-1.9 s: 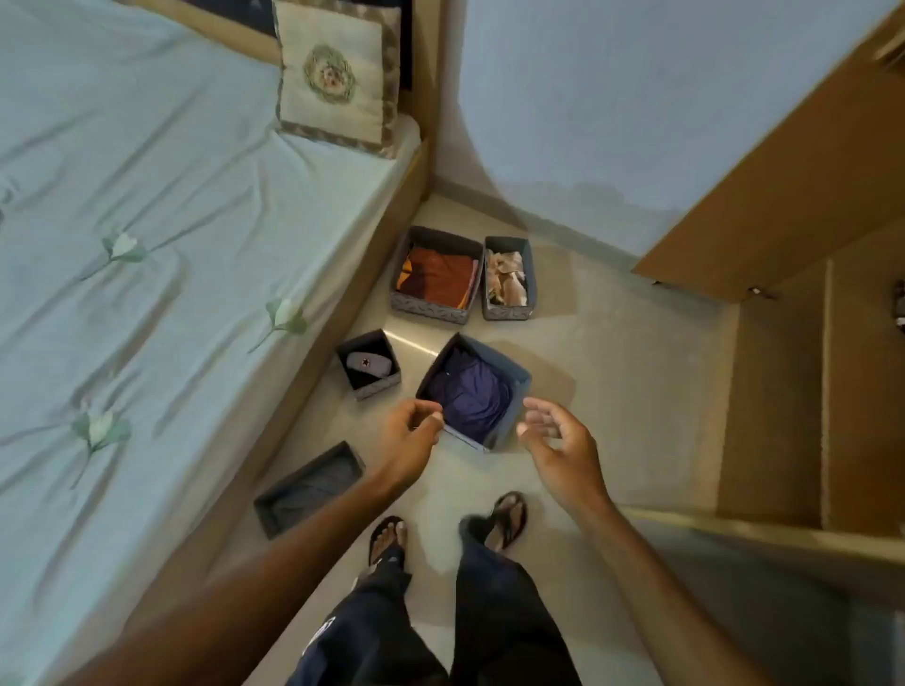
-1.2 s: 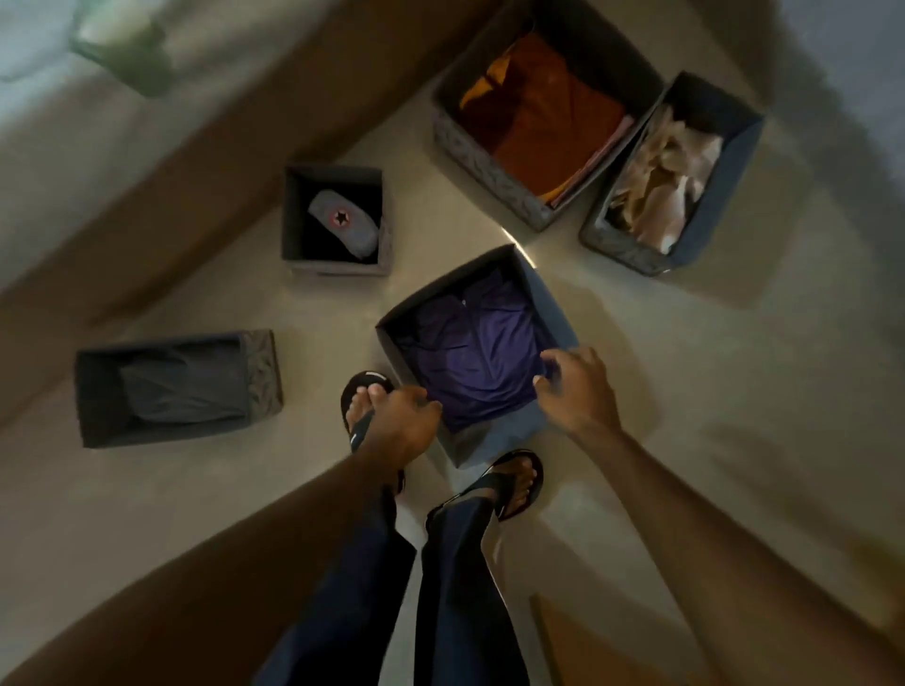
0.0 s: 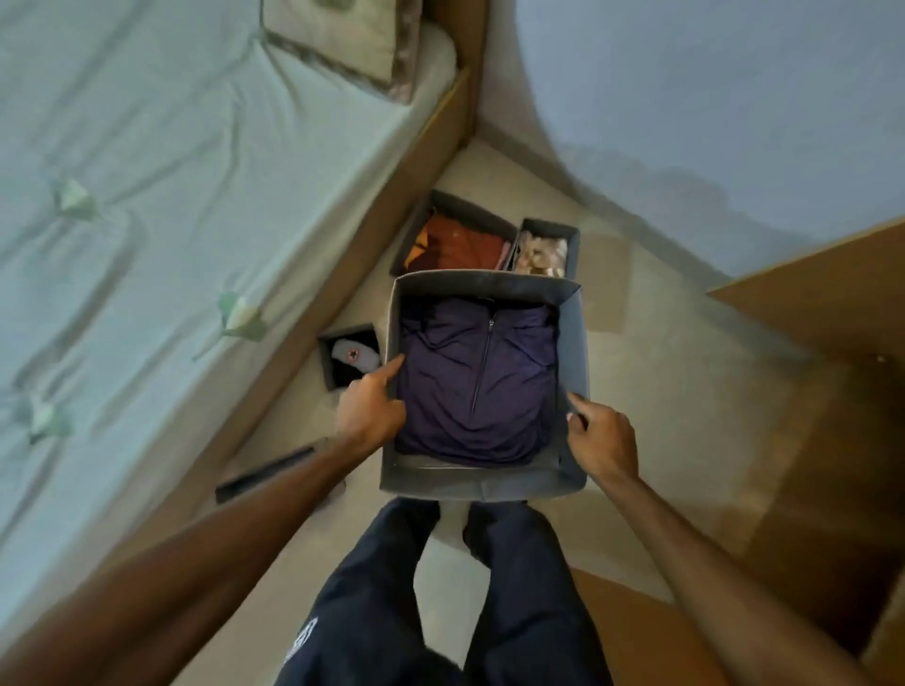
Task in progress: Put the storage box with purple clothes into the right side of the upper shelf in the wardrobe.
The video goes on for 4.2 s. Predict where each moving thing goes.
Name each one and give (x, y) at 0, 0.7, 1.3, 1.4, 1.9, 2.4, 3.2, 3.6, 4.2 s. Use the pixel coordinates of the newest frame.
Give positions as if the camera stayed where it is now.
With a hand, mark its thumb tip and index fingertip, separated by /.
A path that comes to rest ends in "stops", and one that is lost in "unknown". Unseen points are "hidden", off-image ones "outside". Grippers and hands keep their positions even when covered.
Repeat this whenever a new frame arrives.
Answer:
gray storage box with purple clothes: (482, 385) outside outside outside outside outside hidden hidden hidden
left hand: (398, 407)/(406, 353) (839, 267)/(880, 211) outside outside outside outside outside outside outside
right hand: (575, 417)/(569, 392) outside outside outside outside unknown

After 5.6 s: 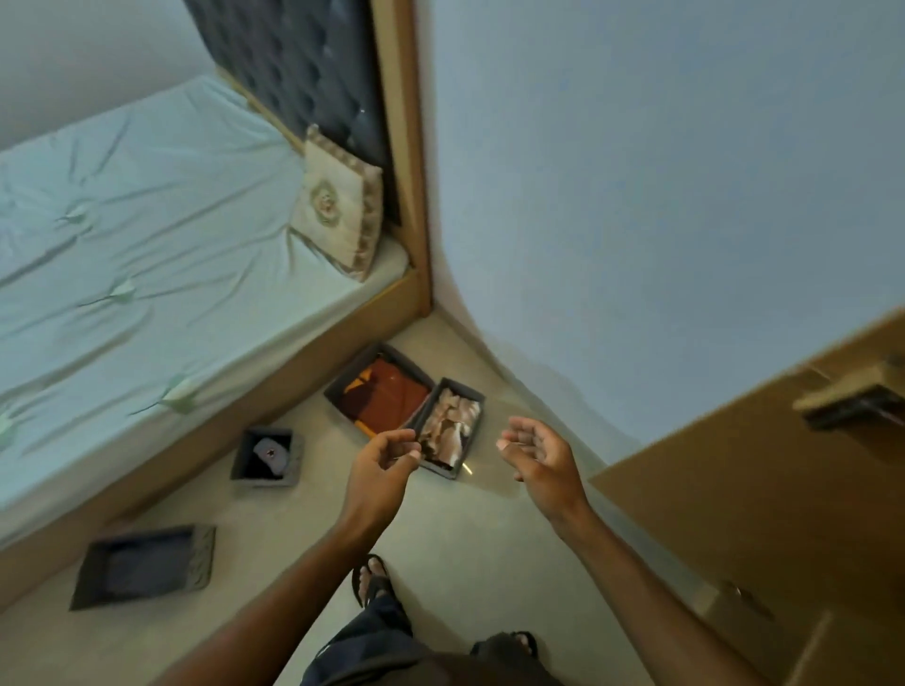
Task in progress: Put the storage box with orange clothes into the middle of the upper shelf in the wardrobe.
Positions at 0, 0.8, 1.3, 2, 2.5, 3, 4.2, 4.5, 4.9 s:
gray storage box with orange clothes: (379, 393) (379, 393) (376, 392) (338, 398) (345, 436) (548, 528) outside outside outside
left hand: (417, 455)/(419, 436) (340, 375)/(333, 376) (363, 415)/(361, 418) (308, 418)/(310, 420) (265, 439)/(279, 405) (463, 442)/(506, 420) outside outside outside
right hand: (497, 441)/(505, 422) (387, 354)/(391, 349) (407, 378)/(407, 374) (390, 385)/(385, 380) (425, 465)/(426, 448) outside/(651, 659) outside unknown

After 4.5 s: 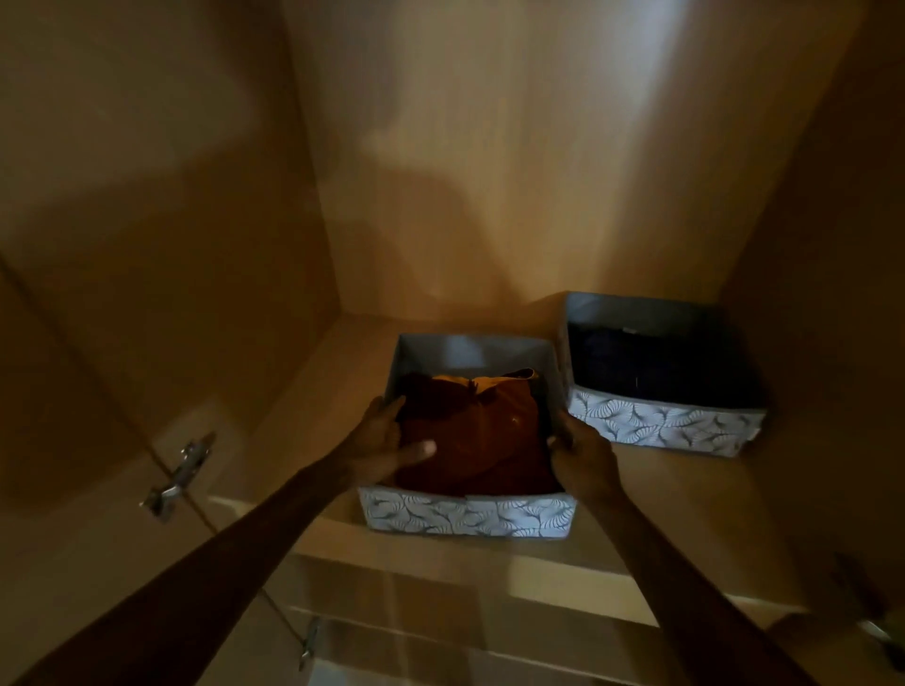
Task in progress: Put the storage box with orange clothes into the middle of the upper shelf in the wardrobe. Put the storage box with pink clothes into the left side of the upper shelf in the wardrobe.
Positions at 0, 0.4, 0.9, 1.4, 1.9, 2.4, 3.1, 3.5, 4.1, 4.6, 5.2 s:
gray storage box with orange clothes: (472, 436) (468, 392) (470, 370) (477, 346) (478, 344) (476, 363) stops
left hand: (437, 446)/(418, 390) (431, 427)/(410, 370) (409, 456)/(400, 381) (430, 428)/(415, 349) (433, 428)/(415, 348) (393, 428)/(385, 412) outside unknown
right hand: (554, 440)/(546, 408) (489, 444)/(540, 374) (494, 463)/(519, 393) (493, 428)/(529, 362) (496, 429)/(527, 363) (460, 450)/(480, 422) outside outside unknown

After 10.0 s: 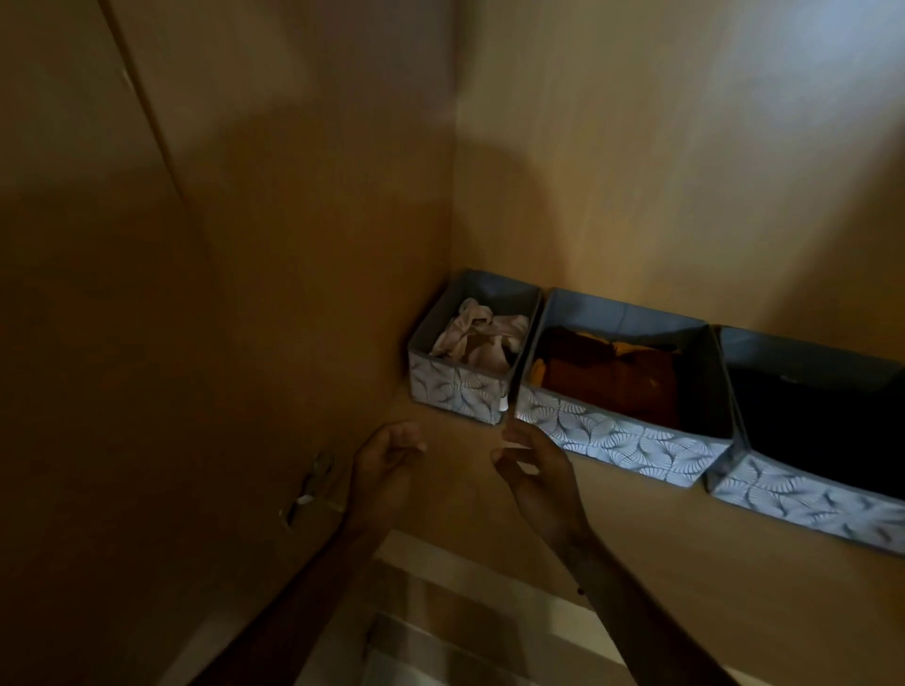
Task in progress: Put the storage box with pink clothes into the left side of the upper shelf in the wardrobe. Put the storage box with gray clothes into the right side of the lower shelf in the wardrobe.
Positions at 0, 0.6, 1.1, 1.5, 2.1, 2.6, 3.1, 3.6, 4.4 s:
left hand: (415, 450)/(422, 433) outside unknown
right hand: (495, 453)/(506, 420) outside outside unknown

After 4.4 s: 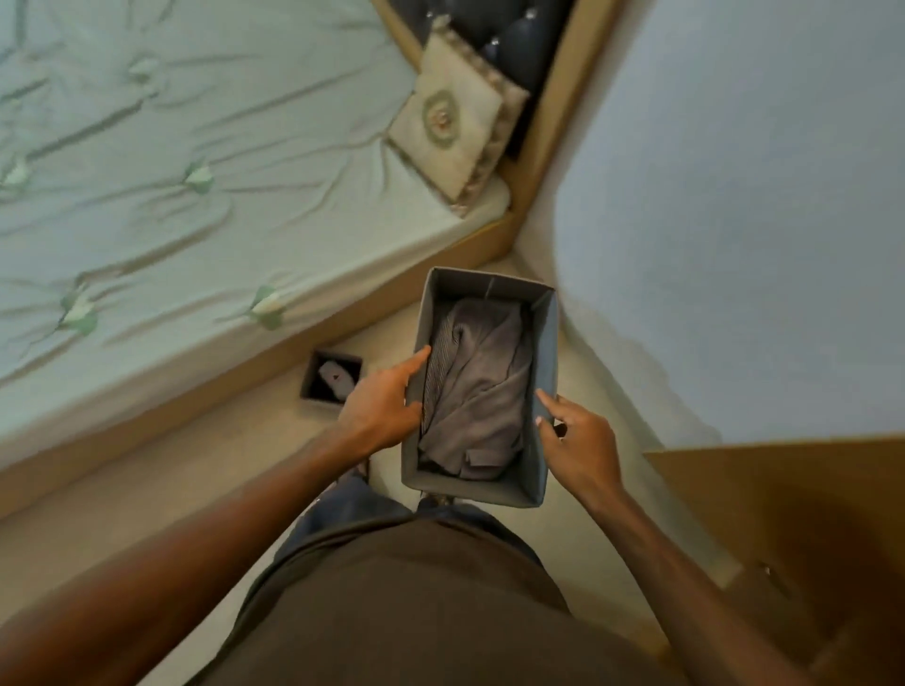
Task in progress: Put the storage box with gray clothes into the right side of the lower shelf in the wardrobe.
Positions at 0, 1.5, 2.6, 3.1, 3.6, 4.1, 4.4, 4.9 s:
narrow storage box with gray clothes: (481, 386) outside outside outside outside outside outside outside
left hand: (423, 401)/(425, 338) outside outside outside outside outside outside outside
right hand: (540, 418)/(542, 387) outside outside outside outside outside outside outside

